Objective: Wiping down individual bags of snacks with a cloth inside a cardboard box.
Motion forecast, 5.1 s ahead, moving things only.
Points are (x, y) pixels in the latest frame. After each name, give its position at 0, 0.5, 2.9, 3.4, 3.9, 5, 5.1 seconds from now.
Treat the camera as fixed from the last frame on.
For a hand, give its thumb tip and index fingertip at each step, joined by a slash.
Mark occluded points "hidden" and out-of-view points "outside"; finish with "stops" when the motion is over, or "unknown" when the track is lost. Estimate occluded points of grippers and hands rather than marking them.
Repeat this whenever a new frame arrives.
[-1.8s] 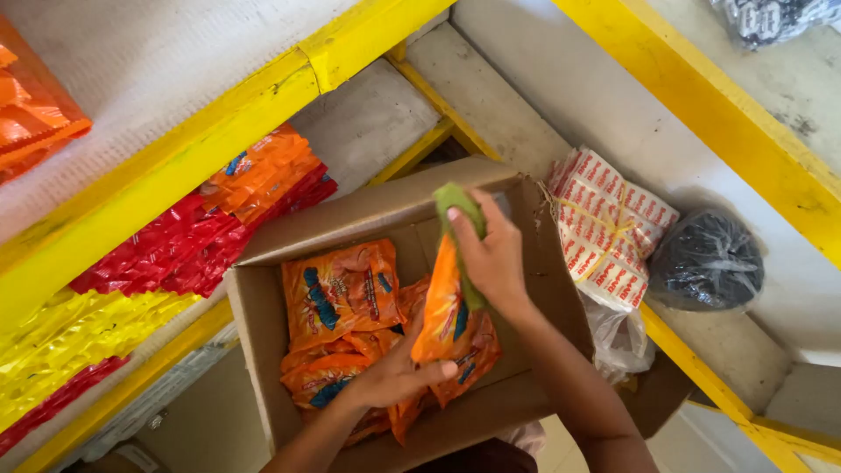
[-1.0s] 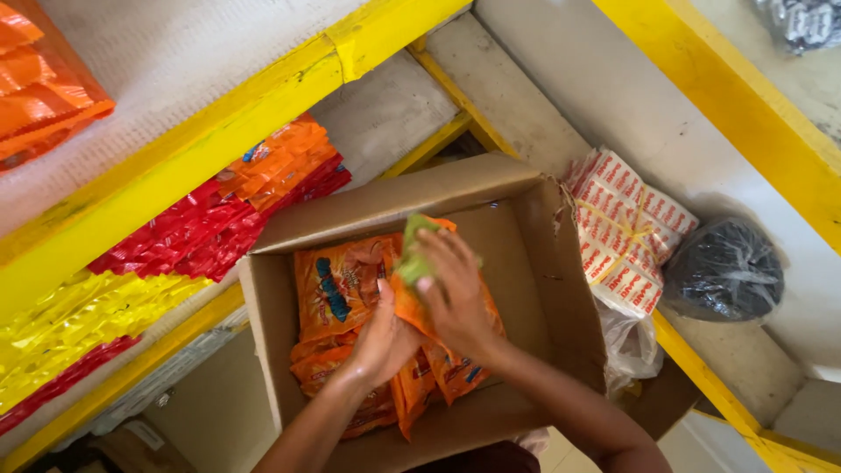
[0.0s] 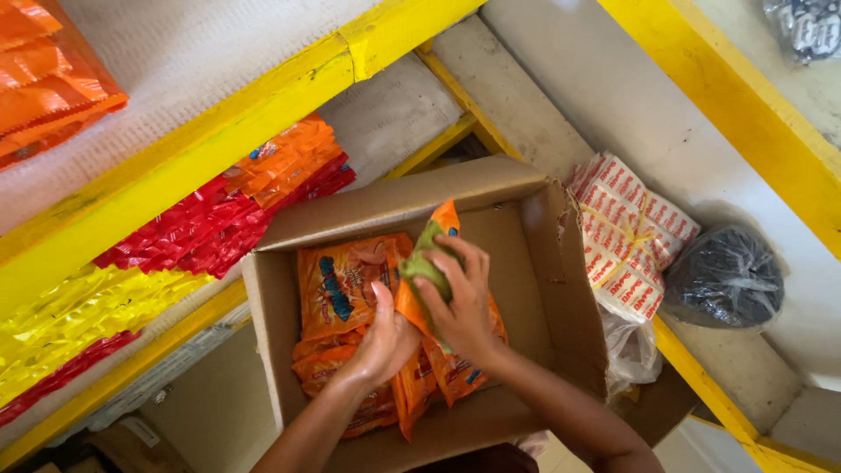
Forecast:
green cloth: (423, 263) (423, 267) (435, 286) (431, 282) (434, 281) (416, 250) (407, 276)
orange snack bag: (426, 276) (430, 273) (436, 346) (434, 346) (433, 345) (410, 321) (401, 304)
left hand: (372, 266)/(449, 269) (370, 297)/(441, 293) unknown
right hand: (417, 276)/(420, 254) (413, 289)/(417, 265) (407, 285)/(418, 265) (409, 280)/(419, 262) (409, 278)/(418, 263) (418, 252)/(426, 204) (414, 283)/(419, 234)

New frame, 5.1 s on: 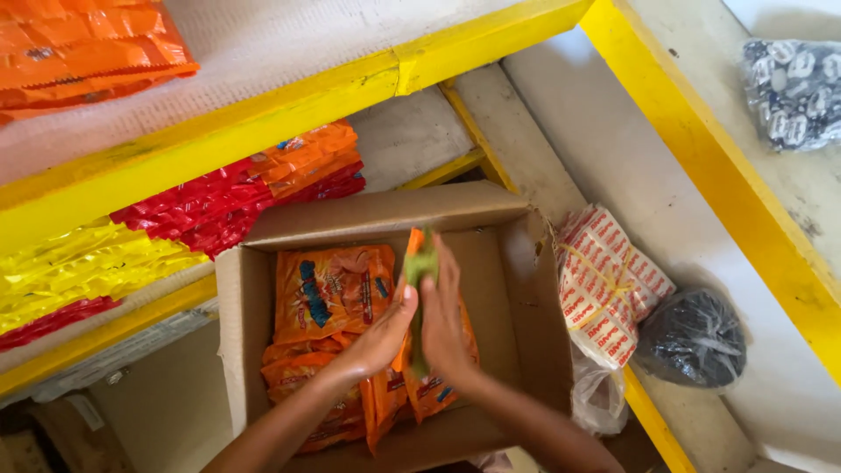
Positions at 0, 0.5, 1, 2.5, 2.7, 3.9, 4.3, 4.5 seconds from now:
green cloth: (420, 273) (445, 256) (437, 278) (431, 268) (435, 264) (413, 254) (516, 229) (465, 243)
orange snack bag: (410, 300) (429, 314) (417, 324) (411, 341) (411, 338) (396, 306) (394, 275) (389, 277)
left hand: (410, 288)/(416, 264) (433, 328)/(431, 270) (423, 338)/(418, 277) (412, 316)/(419, 287) (415, 316)/(424, 281) (380, 300)/(400, 285) (359, 290)/(402, 281) (354, 290)/(399, 278)
right hand: (427, 280)/(435, 237) (442, 290)/(445, 251) (434, 321)/(439, 282) (430, 272)/(436, 233) (435, 254)/(436, 232) (437, 230)/(435, 199) (543, 208)/(517, 179) (510, 223)/(481, 202)

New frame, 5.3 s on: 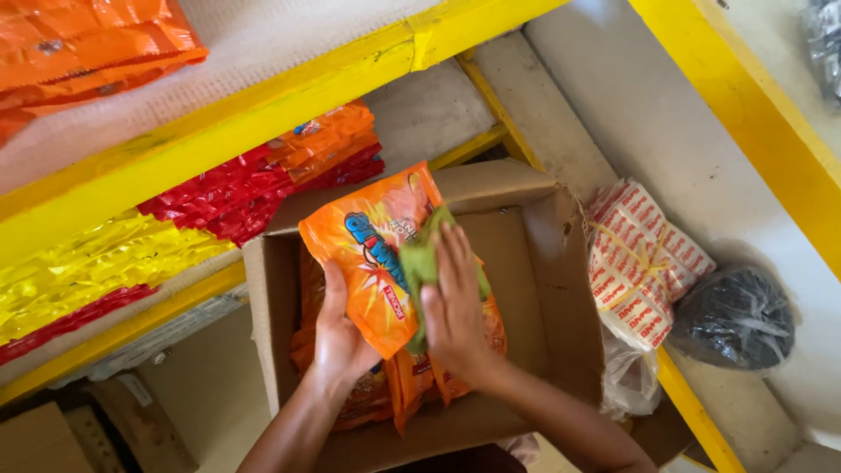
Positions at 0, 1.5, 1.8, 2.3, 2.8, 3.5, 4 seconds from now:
green cloth: (427, 269) (432, 262) (437, 249) (440, 252) (443, 263) (438, 264) (480, 254)
orange snack bag: (381, 258) (417, 298) (421, 308) (423, 311) (421, 307) (419, 310) (439, 321)
left hand: (320, 266)/(387, 247) (368, 291)/(408, 264) (387, 292)/(432, 281) (388, 295)/(435, 282) (389, 300)/(439, 288) (387, 297)/(433, 288) (398, 327)/(443, 282)
right hand: (424, 291)/(429, 237) (399, 301)/(394, 257) (439, 260)/(435, 214) (439, 266)/(441, 220) (441, 282)/(443, 238) (431, 284)/(433, 239) (484, 245)/(494, 207)

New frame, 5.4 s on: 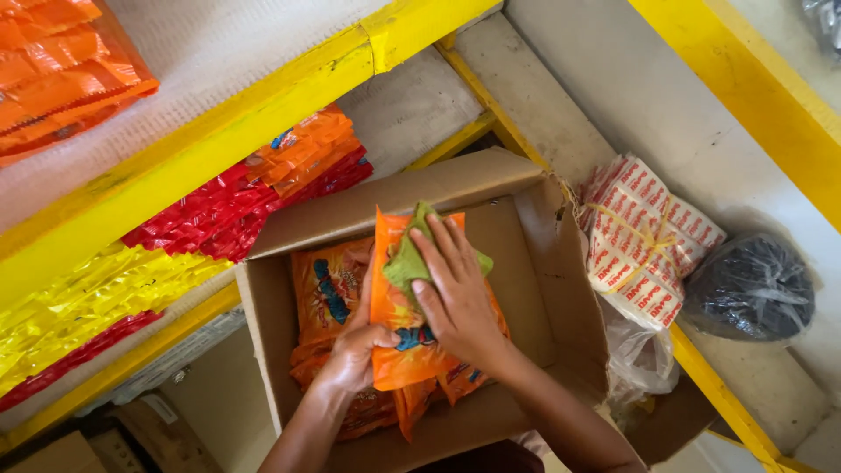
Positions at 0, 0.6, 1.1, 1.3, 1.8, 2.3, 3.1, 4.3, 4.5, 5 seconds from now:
green cloth: (420, 258) (416, 257) (408, 276) (426, 261) (409, 290) (422, 276) (411, 273) (456, 253) (474, 249) (446, 288)
orange snack bag: (410, 302) (427, 316) (429, 317) (418, 314) (428, 315) (425, 312) (416, 306) (423, 316) (435, 309) (440, 325)
left hand: (392, 346)/(383, 255) (409, 355)/(394, 271) (396, 340)/(407, 309) (403, 338)/(415, 304) (399, 338)/(407, 299) (407, 342)/(412, 283) (371, 301)/(403, 273) (398, 319)/(418, 300) (414, 326)/(439, 288) (443, 366)/(451, 306)
right hand: (415, 284)/(414, 233) (409, 281)/(401, 237) (383, 317)/(372, 273) (424, 281)/(415, 240) (405, 326)/(386, 296) (427, 304)/(412, 274) (413, 304)/(402, 275) (460, 251)/(470, 208) (475, 241)/(482, 211) (443, 291)/(455, 255)

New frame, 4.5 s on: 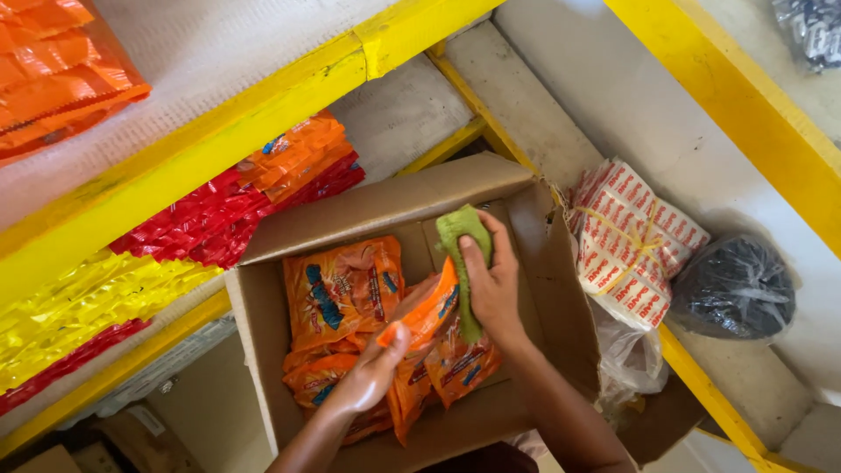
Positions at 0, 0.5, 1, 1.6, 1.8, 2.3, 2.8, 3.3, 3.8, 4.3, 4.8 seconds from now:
green cloth: (464, 252) (437, 290) (428, 269) (409, 287) (396, 299) (377, 303) (414, 280) (393, 291) (383, 331) (545, 246) (527, 280)
orange snack bag: (426, 311) (431, 327) (407, 344) (395, 333) (393, 322) (379, 316) (383, 310) (383, 314) (386, 298) (465, 258) (452, 258)
left hand: (406, 328)/(430, 290) (435, 368)/(442, 309) (415, 333)/(415, 285) (401, 331)/(400, 278) (391, 321)/(427, 311) (341, 308)/(383, 278) (339, 305)/(362, 288) (338, 303)/(370, 287) (319, 287)/(372, 275) (352, 284)/(363, 255) (403, 309)/(407, 270)
right hand: (465, 244)/(472, 215) (434, 293)/(445, 257) (429, 279)/(449, 229) (409, 306)/(413, 255) (398, 323)/(402, 270) (379, 332)/(381, 275) (419, 280)/(415, 236) (389, 327)/(388, 271) (372, 367)/(348, 330) (518, 270)/(527, 242) (513, 242)/(510, 230)

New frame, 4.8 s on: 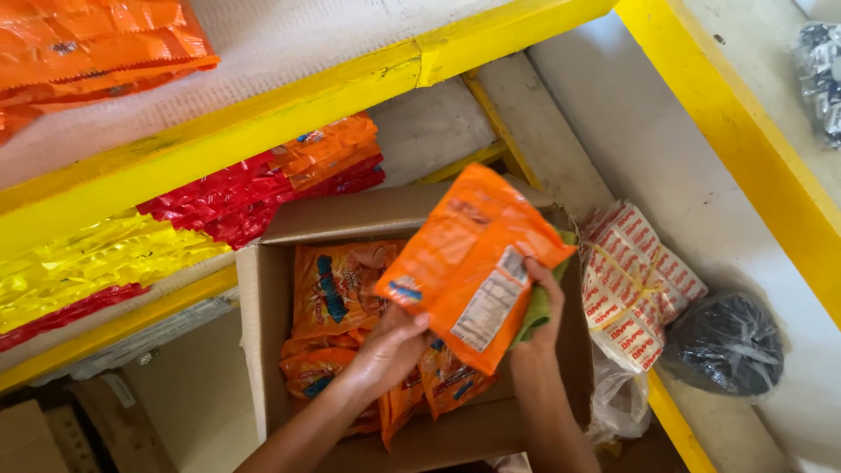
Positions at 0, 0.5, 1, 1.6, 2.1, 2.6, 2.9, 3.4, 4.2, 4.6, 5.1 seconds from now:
green cloth: (541, 300) (489, 290) (429, 281) (505, 281) (521, 263) (441, 303) (447, 299) (462, 288) (495, 267) (482, 275) (463, 285)
orange snack bag: (473, 268) (398, 267) (419, 330) (457, 320) (450, 297) (463, 311) (464, 315) (454, 319) (469, 314) (461, 332) (433, 360)
left hand: (425, 310)/(428, 274) (352, 267)/(366, 256) (415, 335)/(429, 310) (409, 349)/(443, 283) (419, 306)/(430, 291) (427, 331)/(434, 324) (434, 332)/(437, 333) (439, 330)/(443, 329) (437, 333)/(440, 332) (451, 380)/(461, 309) (415, 366)/(429, 372)
right hand: (533, 261)/(530, 250) (493, 268)/(490, 267) (426, 309)/(415, 262) (506, 257)/(496, 252) (547, 255)/(534, 246) (421, 302)/(434, 274) (439, 291)/(444, 277) (459, 275)/(460, 264) (502, 251)/(499, 242) (469, 294)/(476, 283) (404, 331)/(424, 310)

